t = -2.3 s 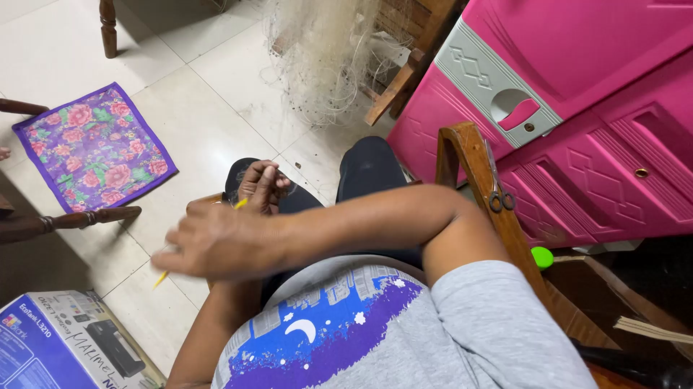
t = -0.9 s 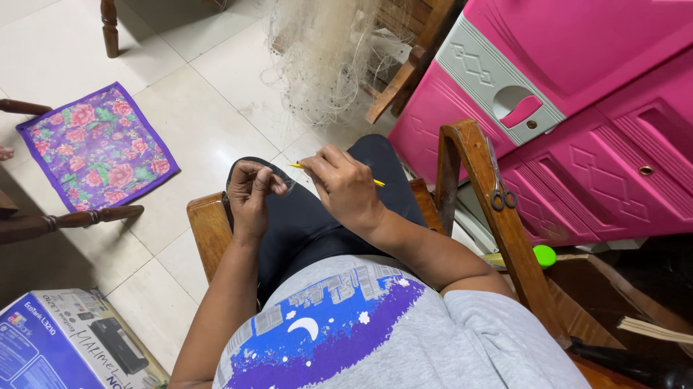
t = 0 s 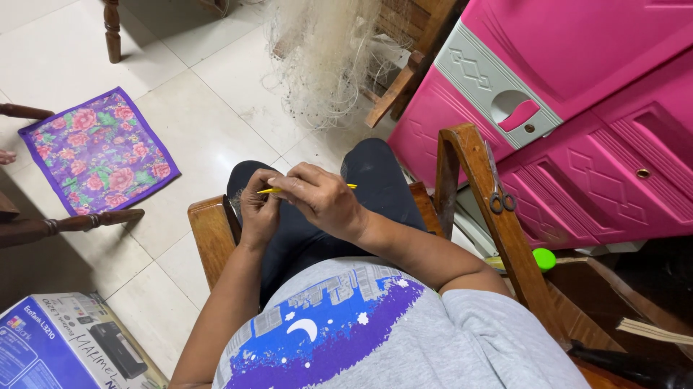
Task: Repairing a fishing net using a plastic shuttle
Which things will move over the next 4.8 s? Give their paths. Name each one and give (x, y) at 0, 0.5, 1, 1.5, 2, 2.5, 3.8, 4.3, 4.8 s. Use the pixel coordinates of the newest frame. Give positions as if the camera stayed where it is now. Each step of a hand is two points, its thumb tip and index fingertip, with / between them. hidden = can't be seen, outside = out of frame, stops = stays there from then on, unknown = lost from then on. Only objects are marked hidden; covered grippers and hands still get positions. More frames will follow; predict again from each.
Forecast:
yellow plastic netting shuttle: (307, 189) (281, 216) (332, 198) (312, 220) (309, 220) (312, 223) (317, 223) (335, 170) (333, 168)
translucent nylon fishing net: (260, 190) (271, 188) (278, 186) (283, 185) (287, 187) (283, 192) (281, 192) (282, 182) (278, 182)
left hand: (279, 180)/(283, 181) (288, 178)/(289, 178) (281, 175)/(282, 178) (289, 180)/(294, 172) (299, 184)/(294, 169) (296, 187)/(294, 181) (296, 185)/(296, 175) (270, 174)/(290, 182) (263, 176)/(291, 182)
right hand: (279, 189)/(271, 183) (272, 245)/(265, 242) (300, 191)/(287, 179) (288, 222)/(273, 192) (283, 220)/(269, 187) (282, 229)/(267, 203) (285, 232)/(269, 217) (323, 168)/(307, 151) (297, 171)/(299, 168)

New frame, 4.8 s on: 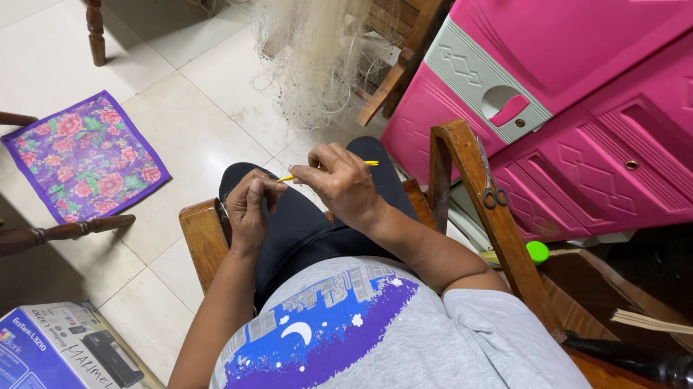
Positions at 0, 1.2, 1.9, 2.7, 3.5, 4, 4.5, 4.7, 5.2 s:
yellow plastic netting shuttle: (327, 171) (305, 239) (325, 215) (346, 200) (317, 199) (330, 172) (305, 190) (301, 191) (308, 202)
translucent nylon fishing net: (272, 186) (276, 189) (284, 189) (269, 181) (275, 181) (275, 185) (271, 192) (271, 192) (286, 190)
left hand: (256, 180)/(285, 186) (258, 180)/(288, 186) (286, 182)/(293, 184) (267, 170)/(271, 178) (272, 172)/(274, 179) (273, 176)/(274, 182) (281, 184)/(282, 188) (284, 190)/(285, 192) (294, 195)/(298, 198)
right hand: (291, 175)/(293, 171) (294, 263)/(275, 259) (295, 214)/(292, 214) (340, 185)/(320, 159) (315, 203)/(298, 185) (305, 174)/(301, 173) (282, 203)/(281, 187) (288, 194)/(283, 188) (309, 220)/(304, 217)

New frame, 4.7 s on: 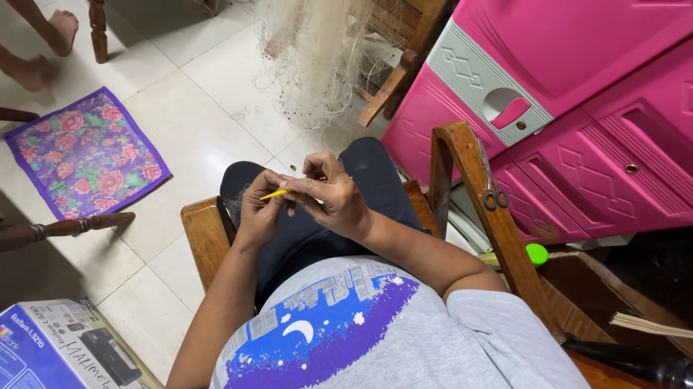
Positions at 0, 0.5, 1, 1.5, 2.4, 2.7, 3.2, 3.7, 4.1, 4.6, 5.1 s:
yellow plastic netting shuttle: (303, 188) (310, 198) (328, 224) (341, 203) (346, 192) (353, 194) (359, 189) (359, 182) (339, 186) (304, 131) (251, 137)
translucent nylon fishing net: (273, 189) (288, 187) (287, 183) (294, 188) (283, 194) (290, 191) (285, 189) (273, 178) (272, 188) (254, 181) (248, 182)
left hand: (286, 187)/(287, 190) (296, 193)/(300, 196) (287, 180)/(288, 184) (299, 188)/(290, 179) (256, 176)/(276, 159) (292, 189)/(289, 170) (268, 179)/(266, 186) (262, 170)/(262, 178) (247, 172)/(248, 178) (239, 169)/(241, 177) (235, 172)/(237, 178)
right hand: (291, 191)/(286, 185) (311, 216)/(306, 213) (310, 255)/(290, 253) (316, 203)/(310, 200) (311, 193)/(310, 193) (318, 195)/(316, 197) (324, 189)/(322, 191) (330, 174)/(324, 173) (321, 179)/(312, 179) (290, 138)/(259, 142) (251, 152)/(250, 163)

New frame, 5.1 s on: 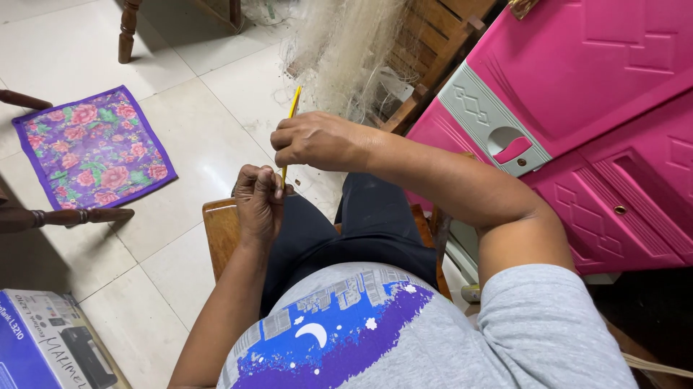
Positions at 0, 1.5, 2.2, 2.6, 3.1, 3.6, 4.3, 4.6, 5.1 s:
yellow plastic netting shuttle: (290, 138) (287, 88) (277, 120) (251, 103) (244, 118) (240, 132) (290, 173) stops
translucent nylon fishing net: (276, 182) (270, 183) (266, 181) (261, 180) (258, 181) (254, 178) (260, 181) stops
left hand: (266, 171)/(267, 177) (244, 177)/(249, 188) (234, 191)/(232, 194) (193, 206)/(226, 184) (233, 182)/(219, 185) (242, 169)/(222, 186) (245, 171)/(225, 187) stops
right hand: (288, 152)/(286, 162) (272, 85)/(284, 86) (263, 117)/(262, 118) (238, 95)/(236, 96) (225, 107)/(215, 97) (219, 116)/(206, 95) (282, 170)/(276, 165) (278, 174)/(274, 171) (278, 173)/(274, 170)

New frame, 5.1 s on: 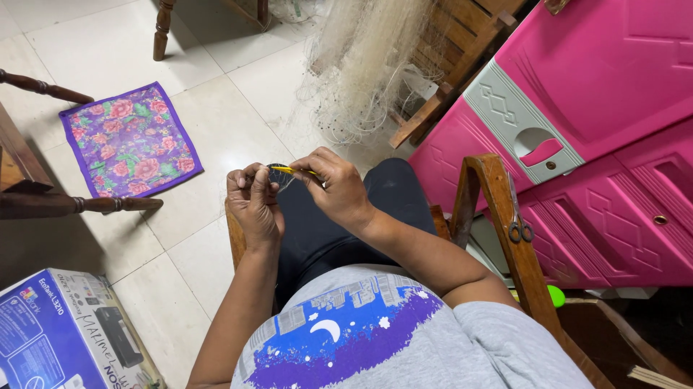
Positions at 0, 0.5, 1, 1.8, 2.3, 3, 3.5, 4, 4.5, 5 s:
yellow plastic netting shuttle: (306, 172) (316, 168) (285, 179) (326, 202) (331, 209) (334, 206) (343, 195) (333, 204) (331, 204) (320, 216)
translucent nylon fishing net: (278, 178) (285, 180) (278, 179) (291, 178) (293, 184) (294, 182) (297, 182) (292, 180) (297, 183) (296, 186)
left hand: (261, 171)/(244, 183) (269, 173)/(256, 180) (283, 172)/(265, 181) (286, 168)/(263, 182) (274, 181)/(262, 183) (280, 175)/(264, 186) (281, 171)/(264, 184) (275, 175)/(261, 180) (295, 179)/(270, 182) (302, 181)/(269, 178)
right hand: (295, 170)/(291, 167) (294, 165)/(291, 165) (282, 178)/(279, 176) (307, 203)/(299, 194) (312, 207)/(302, 202) (317, 205)/(308, 201) (327, 193)/(319, 190) (316, 204)/(304, 193) (315, 205)/(301, 190) (315, 224)/(300, 195)

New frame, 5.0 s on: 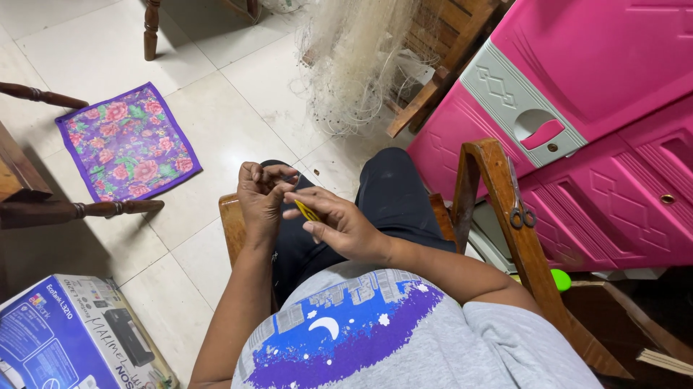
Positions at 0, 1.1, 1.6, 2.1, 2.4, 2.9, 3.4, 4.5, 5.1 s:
yellow plastic netting shuttle: (310, 214) (314, 188) (317, 186) (301, 191) (276, 238) (303, 205) (297, 183) (296, 182) (289, 184)
translucent nylon fishing net: (287, 184) (293, 188) (296, 193) (268, 180) (267, 181) (270, 180) (271, 182) (278, 184) (278, 187)
left hand: (292, 178)/(258, 177) (268, 177)/(266, 180) (285, 199)/(269, 203) (239, 184)/(226, 201) (257, 184)/(231, 204) (266, 196)/(238, 209) (261, 201)/(241, 208) (265, 192)/(251, 207) (242, 194)/(253, 205)
right hand: (304, 223)/(288, 194) (316, 187)/(311, 184) (317, 184)/(311, 182) (304, 189)/(297, 188) (277, 240)/(267, 231) (306, 208)/(294, 195) (291, 180)/(284, 178) (297, 175)/(289, 179) (292, 179)/(289, 181)

